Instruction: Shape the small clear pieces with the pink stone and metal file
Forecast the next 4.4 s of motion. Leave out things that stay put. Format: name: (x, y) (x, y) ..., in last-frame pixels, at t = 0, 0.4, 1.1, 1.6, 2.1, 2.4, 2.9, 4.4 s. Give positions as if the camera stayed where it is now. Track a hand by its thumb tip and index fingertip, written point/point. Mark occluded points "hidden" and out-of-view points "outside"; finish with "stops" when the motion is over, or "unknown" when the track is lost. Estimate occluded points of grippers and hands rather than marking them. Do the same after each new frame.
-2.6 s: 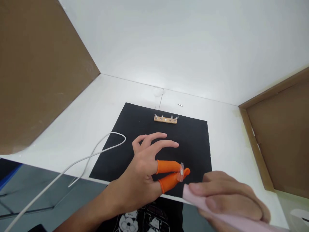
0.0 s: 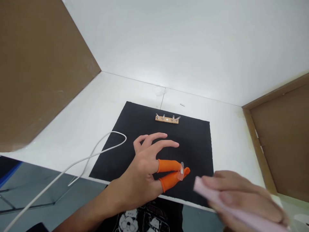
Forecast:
pink rectangular stone stick: (237, 209) (248, 202) (235, 206) (240, 205) (225, 210) (217, 212) (200, 183) (197, 179)
small clear nail piece on peg: (181, 171) (182, 170) (182, 170) (182, 170) (183, 169) (180, 164) (169, 118) hidden
left hand: (179, 168)/(180, 173) (181, 168)/(181, 173) (181, 167)/(180, 172) (181, 167)/(181, 172) (181, 167)/(181, 171) (179, 161)/(179, 167) (166, 120)/(166, 122) (172, 122)/(172, 117)
right hand: (216, 192)/(227, 200) (211, 190)/(224, 193) (212, 195)/(216, 198) (216, 198)/(219, 200) unknown

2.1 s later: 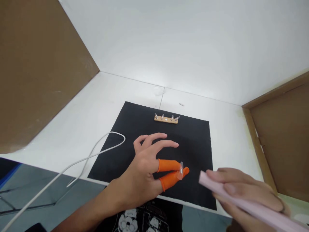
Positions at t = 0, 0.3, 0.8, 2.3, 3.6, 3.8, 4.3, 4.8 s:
pink rectangular stone stick: (223, 212) (215, 215) (199, 184) (196, 180) (186, 193) (185, 195) (179, 197) (183, 211)
small clear nail piece on peg: (181, 170) (178, 165) (168, 118) hidden hidden hidden hidden (167, 121)
small clear nail piece on peg: (172, 116) (172, 116) (172, 116) (172, 116) (171, 123) (172, 123) (172, 122) (170, 141)
left hand: (179, 168)/(179, 172) (178, 162)/(177, 168) (165, 120)/(165, 122) (171, 122)/(170, 117) (166, 124)/(167, 128) (168, 124)/(169, 127) (166, 124)/(168, 127) (171, 142)/(169, 137)

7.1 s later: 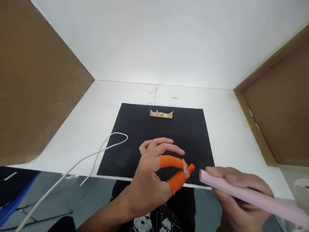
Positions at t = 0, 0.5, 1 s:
pink rectangular stone stick: (251, 197) (256, 203) (261, 210)
small clear nail piece on peg: (185, 169) (189, 177) (191, 183)
left hand: (185, 166)/(186, 172) (189, 176)/(187, 181) (192, 185)/(191, 189)

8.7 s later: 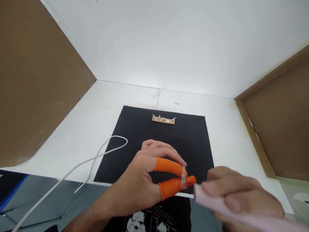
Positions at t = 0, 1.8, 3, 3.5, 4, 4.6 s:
pink rectangular stone stick: (237, 213) (253, 202) hidden (214, 218) (251, 203) (228, 216)
small clear nail piece on peg: (183, 178) (187, 180) (187, 177) (187, 179) stops
left hand: (190, 182)/(185, 182) (194, 188)/(187, 185) (194, 184)/(188, 182) (194, 187)/(187, 183) stops
right hand: (227, 211)/(224, 205) (220, 196)/(226, 194) unknown

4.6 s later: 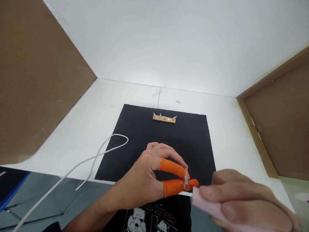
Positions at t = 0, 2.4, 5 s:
pink rectangular stone stick: (227, 216) (227, 167) hidden
small clear nail piece on peg: (186, 180) (182, 155) (184, 161)
left hand: (192, 186)/(187, 185) (186, 160)/(182, 159) (188, 165)/(185, 164)
right hand: (228, 214)/(220, 214) (202, 165)/(205, 164) unknown

